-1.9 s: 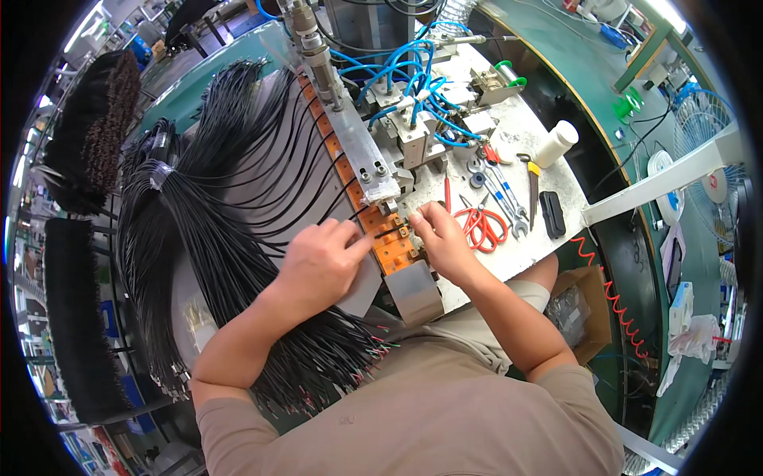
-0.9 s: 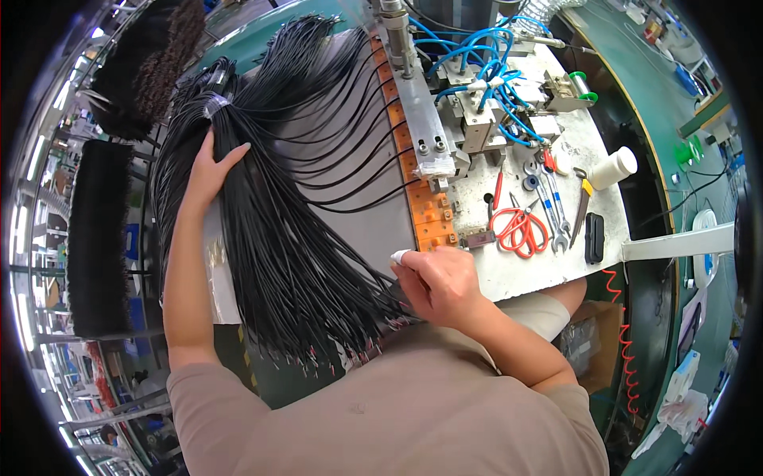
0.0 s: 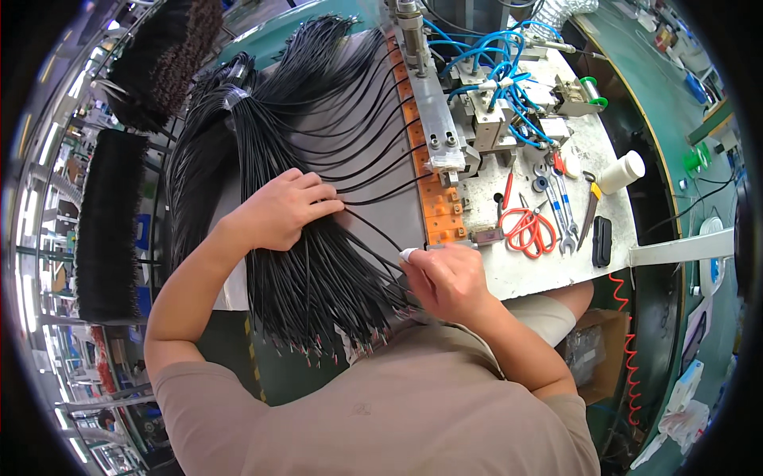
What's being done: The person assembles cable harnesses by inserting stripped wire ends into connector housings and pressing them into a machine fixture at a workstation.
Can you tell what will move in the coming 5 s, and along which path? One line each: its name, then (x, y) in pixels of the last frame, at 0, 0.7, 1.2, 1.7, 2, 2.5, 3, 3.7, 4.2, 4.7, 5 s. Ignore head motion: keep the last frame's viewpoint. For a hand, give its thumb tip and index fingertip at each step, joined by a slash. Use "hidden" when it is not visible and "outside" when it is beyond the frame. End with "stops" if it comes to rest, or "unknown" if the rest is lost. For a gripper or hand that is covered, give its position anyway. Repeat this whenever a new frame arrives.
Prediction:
small bunch of black cables: hidden hidden (364, 254) (387, 255) (392, 209) (389, 197) (395, 197) (390, 203) (393, 216) (394, 210) (395, 208)
left hand: (301, 220)/(336, 207) (280, 219)/(297, 210) (343, 259)/(367, 250) (390, 252)/(403, 240) (428, 228)/(430, 223) (426, 213)/(429, 209) (425, 215)/(431, 206) (423, 220)/(429, 215) (419, 225)/(425, 217) (411, 217)/(414, 200) (410, 216)/(417, 198)
right hand: (407, 264)/(412, 260) (411, 265)/(412, 261) (414, 264)/(415, 260) (476, 226)/(480, 230) (473, 222)/(479, 225) (450, 223)/(456, 213) (443, 214)/(448, 206) (440, 219)/(451, 214) (468, 196)/(472, 204) stops

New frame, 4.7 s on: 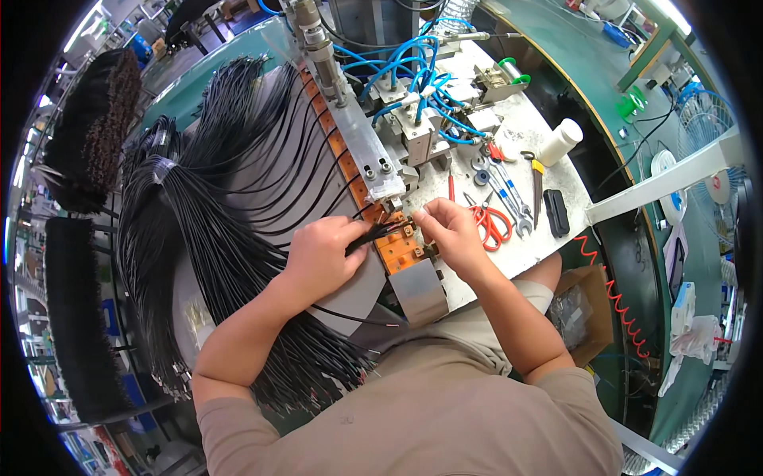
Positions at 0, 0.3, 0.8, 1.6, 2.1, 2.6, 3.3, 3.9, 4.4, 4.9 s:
small bunch of black cables: (346, 249) (346, 247) (354, 255) (340, 245) (340, 246) (337, 244) (338, 264) (351, 264) (347, 259) (348, 256)
single black cable: (374, 231) (375, 230) (376, 238) (359, 215) (359, 215) (359, 215) (359, 215) (359, 215) hidden hidden
left hand: (364, 251)/(363, 234) (363, 250)/(365, 231) (367, 259)/(372, 238) (375, 246)/(377, 237) (372, 243)/(373, 238) (374, 249)/(376, 243) (365, 260)/(375, 239) (375, 257)/(381, 240) (373, 253)/(375, 235) (370, 250)/(373, 232)
right hand: (413, 215)/(420, 224) (411, 213)/(418, 222) (417, 213)/(422, 221) (396, 252)/(395, 242) (394, 246)/(393, 236) (389, 245)/(392, 246) (412, 220)/(423, 223) (411, 212)/(418, 222) (424, 251)/(428, 237) (692, 402)/(635, 460)

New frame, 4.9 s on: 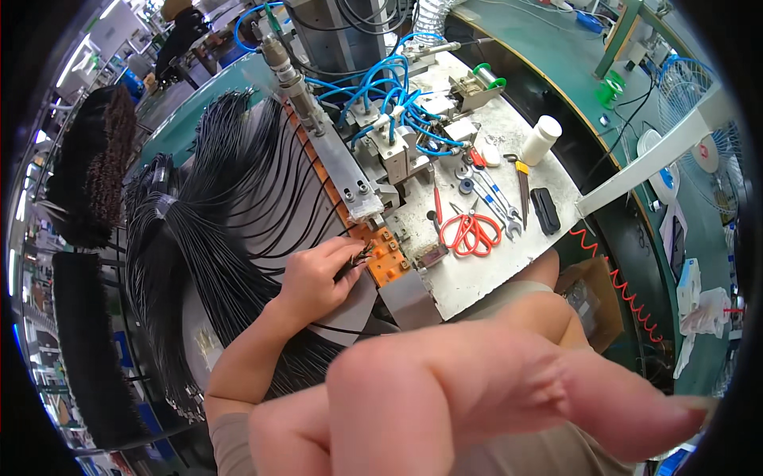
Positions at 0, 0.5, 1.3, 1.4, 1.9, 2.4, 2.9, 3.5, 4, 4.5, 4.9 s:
small bunch of black cables: (340, 274) (329, 269) (329, 266) (329, 268) (328, 266) (315, 271) (337, 270) (335, 279) (331, 266) stops
single black cable: hidden hidden hidden hidden hidden (355, 254) (361, 253) (337, 234) stops
right hand: (663, 393)/(535, 460) (440, 252)/(394, 266) (379, 265)/(378, 254) (380, 264)/(378, 254) (377, 267)/(378, 264) (388, 242)/(398, 237) (398, 228)/(405, 235) (407, 233)/(413, 241) (383, 259)/(381, 248) (379, 264)/(380, 258) (380, 254)/(388, 247)

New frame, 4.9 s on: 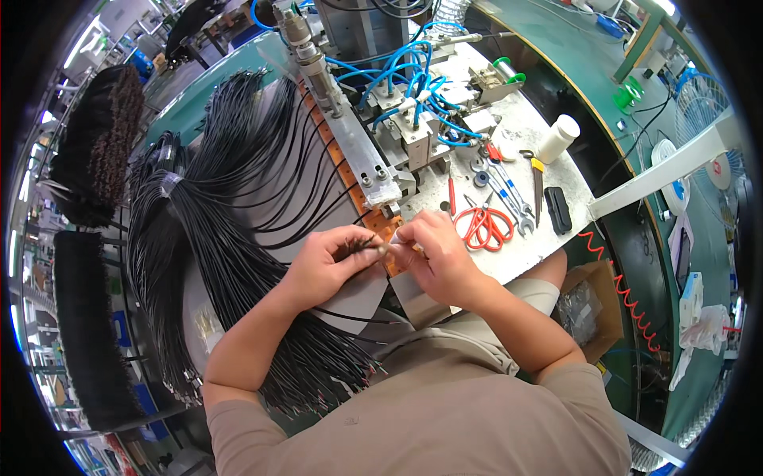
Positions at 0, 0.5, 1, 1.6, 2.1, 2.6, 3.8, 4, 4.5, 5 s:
small bunch of black cables: (341, 252) (352, 262) (351, 260) (347, 255) (345, 252) (350, 253) (358, 269) (356, 268) (350, 255) (348, 255)
single black cable: hidden (383, 238) (382, 240) (362, 220) (362, 220) (362, 220) (362, 220) (362, 220) hidden hidden
single black cable: hidden hidden hidden hidden hidden hidden (388, 236) (388, 236) (362, 218) (362, 218)
right hand: (397, 243)/(405, 235) (413, 215)/(418, 225) (416, 214)/(421, 222) (400, 250)/(402, 240) (395, 258)/(402, 248) (396, 252)/(404, 243) (412, 215)/(417, 225) (414, 215)/(420, 225) (402, 258)/(407, 249) (397, 256)/(399, 249)

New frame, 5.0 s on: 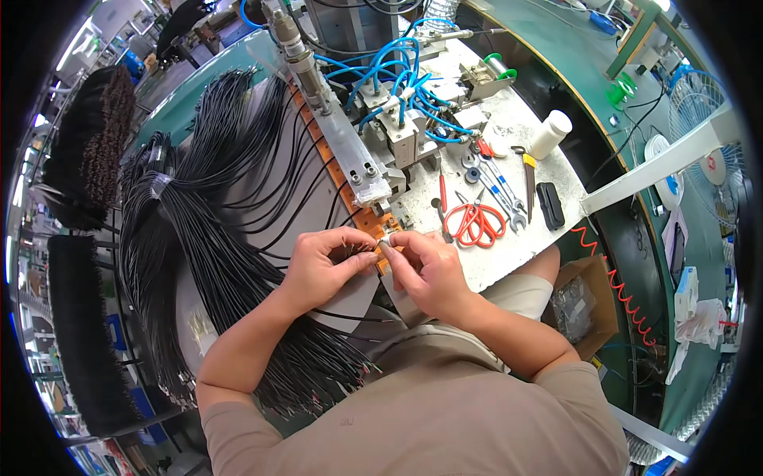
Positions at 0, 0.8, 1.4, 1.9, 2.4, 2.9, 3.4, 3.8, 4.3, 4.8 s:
single black cable: hidden hidden hidden (371, 235) (370, 238) (345, 220) stops
left hand: (371, 257)/(374, 246) (371, 254)/(374, 250) (365, 253)/(370, 246) (368, 256)/(367, 243) (356, 250)/(358, 238) (362, 248)/(367, 238) (367, 252)/(372, 245) (365, 251)/(368, 242) (366, 253)/(369, 247) (357, 254)/(359, 244)
right hand: (386, 255)/(388, 248) (387, 255)/(390, 247) (387, 252)/(392, 244) (408, 218)/(417, 224) (403, 214)/(407, 223) (418, 219)/(423, 227) (391, 255)/(392, 244) (387, 253)/(385, 242) (384, 255)/(386, 250) (391, 239)/(402, 236)

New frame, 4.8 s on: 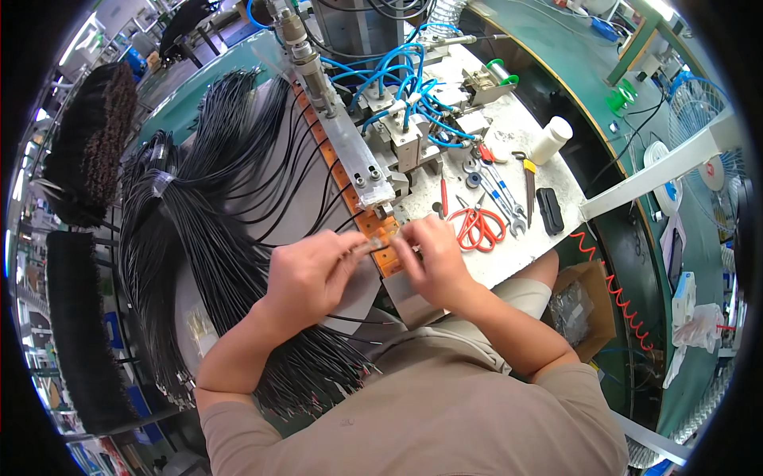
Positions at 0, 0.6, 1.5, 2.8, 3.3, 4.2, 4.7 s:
small bunch of black cables: (331, 264) (341, 272) (339, 271) (337, 261) (334, 253) (347, 272) (343, 271)
single black cable: (367, 248) (367, 230) (378, 237) (349, 223) stops
single black cable: hidden hidden hidden (367, 252) (369, 255) (377, 238) (381, 236)
left hand: (358, 257)/(360, 246) (375, 287)/(379, 276) (363, 271)/(365, 258) (369, 260)/(368, 246) (368, 258)/(373, 250) (372, 266)/(375, 252) (371, 269)/(374, 253)
right hand: (391, 242)/(402, 239) (402, 217)/(410, 227) (404, 215)/(411, 222) (385, 260)/(386, 251) (388, 260)/(390, 254) (406, 218)/(412, 228) (406, 218)/(412, 226)

